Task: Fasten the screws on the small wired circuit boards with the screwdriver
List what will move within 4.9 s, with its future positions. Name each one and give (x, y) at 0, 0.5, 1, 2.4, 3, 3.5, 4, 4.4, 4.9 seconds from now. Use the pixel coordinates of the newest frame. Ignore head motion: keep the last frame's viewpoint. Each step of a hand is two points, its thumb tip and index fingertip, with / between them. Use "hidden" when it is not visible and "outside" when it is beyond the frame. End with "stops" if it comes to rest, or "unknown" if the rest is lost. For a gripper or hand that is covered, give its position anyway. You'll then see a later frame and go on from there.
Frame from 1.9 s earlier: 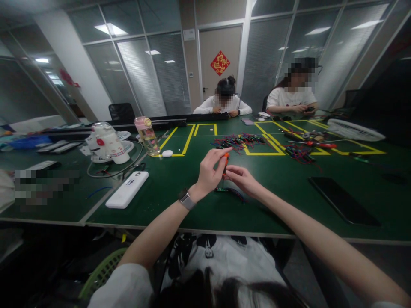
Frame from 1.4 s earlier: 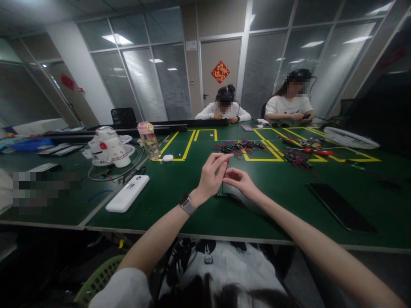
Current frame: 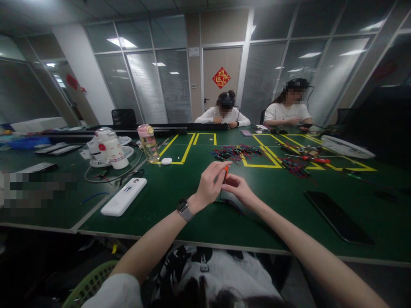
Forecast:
left hand: (224, 171)/(233, 164) (223, 179)/(225, 161) (221, 182)/(220, 164) (226, 176)/(230, 164) (219, 168)/(223, 162) (223, 166)/(225, 161) (224, 165)/(226, 161) (225, 167)/(230, 162) (229, 170)/(229, 166)
right hand: (220, 188)/(223, 184) (219, 187)/(218, 185) (221, 188)/(219, 186) (220, 180)/(220, 177) (216, 185)/(224, 179) stops

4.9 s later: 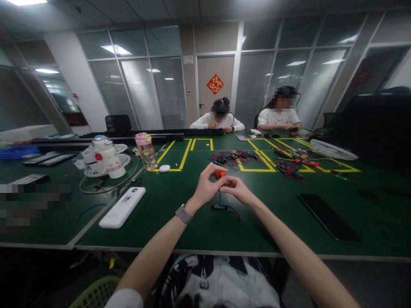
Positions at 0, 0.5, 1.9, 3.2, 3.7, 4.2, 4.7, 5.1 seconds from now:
left hand: (228, 177)/(227, 173) (223, 173)/(226, 170) (215, 169)/(219, 168) (225, 175)/(228, 169) (222, 174)/(229, 169) (222, 174)/(229, 166) (223, 174)/(230, 167) (226, 176)/(228, 172)
right hand: (218, 190)/(218, 184) (218, 189)/(218, 186) (222, 210)/(218, 207) stops

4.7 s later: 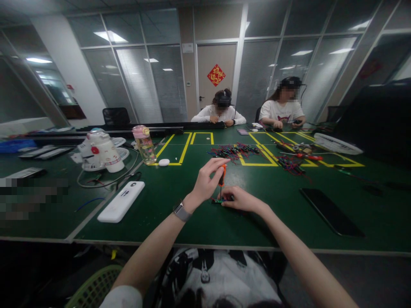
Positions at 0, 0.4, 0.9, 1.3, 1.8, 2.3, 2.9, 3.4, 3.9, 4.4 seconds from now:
left hand: (225, 169)/(232, 162) (228, 170)/(229, 166) (228, 171)/(229, 167) (229, 173)/(229, 169) (226, 170)/(228, 166) (225, 170)/(228, 165) (230, 172)/(230, 168) (231, 168)/(236, 164) (237, 171)/(232, 171) (234, 170)/(241, 165)
right hand: (222, 205)/(219, 202) (223, 205)/(219, 201) (223, 205)/(219, 201) (222, 206)/(220, 202) (222, 205)/(219, 201) (222, 205)/(220, 201) (223, 205)/(221, 201) (222, 205)/(223, 202) (221, 205)/(223, 202) (220, 189)/(222, 191)

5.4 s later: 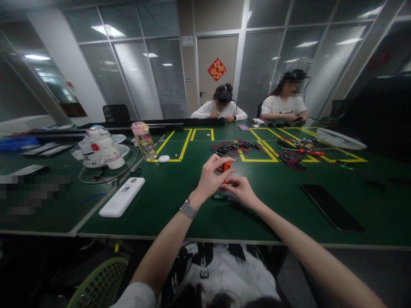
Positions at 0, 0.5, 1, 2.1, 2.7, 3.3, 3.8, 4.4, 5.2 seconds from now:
orange and black screwdriver: (225, 171) (226, 170) (226, 173) (224, 174) (213, 169) (220, 172) (219, 172) (219, 172) (224, 174)
left hand: (234, 170)/(236, 161) (230, 166)/(235, 157) (231, 170)/(237, 161) (231, 172)/(235, 164) (218, 162)/(220, 153) (225, 167)/(226, 157) (225, 166)/(226, 157) (225, 167)/(226, 158) (231, 173)/(232, 164)
right hand: (220, 186)/(221, 187) (220, 185)/(223, 188) (220, 202)/(219, 197) (220, 200)/(218, 199) (220, 200)/(216, 196) (220, 201)/(218, 198) (220, 201)/(218, 198) (219, 201)/(218, 197) (217, 189)/(220, 190)

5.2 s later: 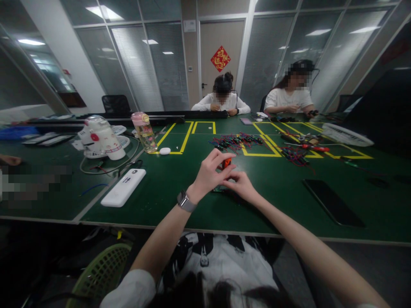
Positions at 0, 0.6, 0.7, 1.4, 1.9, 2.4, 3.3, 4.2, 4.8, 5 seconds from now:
left hand: (234, 166)/(235, 157) (235, 163)/(234, 158) (234, 162)/(234, 158) (231, 160)/(233, 154) (226, 156)/(234, 150) (228, 157)/(230, 155) (230, 160)/(233, 155) (229, 158)/(235, 152) (227, 157)/(234, 151) (234, 161)/(234, 157)
right hand: (219, 182)/(221, 183) (220, 181)/(221, 181) (219, 179)/(221, 175) (220, 174)/(219, 167) (218, 173)/(222, 172) (218, 173)/(218, 170) (219, 180)/(219, 174) (219, 195)/(219, 193) stops

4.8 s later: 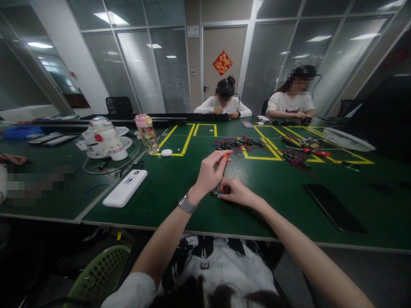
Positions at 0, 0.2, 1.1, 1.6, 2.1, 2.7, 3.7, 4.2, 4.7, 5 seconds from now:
left hand: (228, 160)/(236, 153) (235, 164)/(235, 159) (230, 160)/(238, 157) (229, 161)/(239, 153) (231, 163)/(235, 158) (227, 159)/(234, 157) (232, 162)/(235, 162) (229, 161)/(237, 158) (233, 164)/(238, 163) (231, 163)/(235, 160)
right hand: (219, 197)/(220, 195) (219, 197)/(220, 195) (218, 180)/(220, 175) (220, 175)/(226, 174) (221, 176)/(221, 176) (221, 177)/(221, 176) (220, 177)/(221, 172) (222, 177)/(223, 174) (221, 179)/(222, 177) (221, 178)/(220, 173)

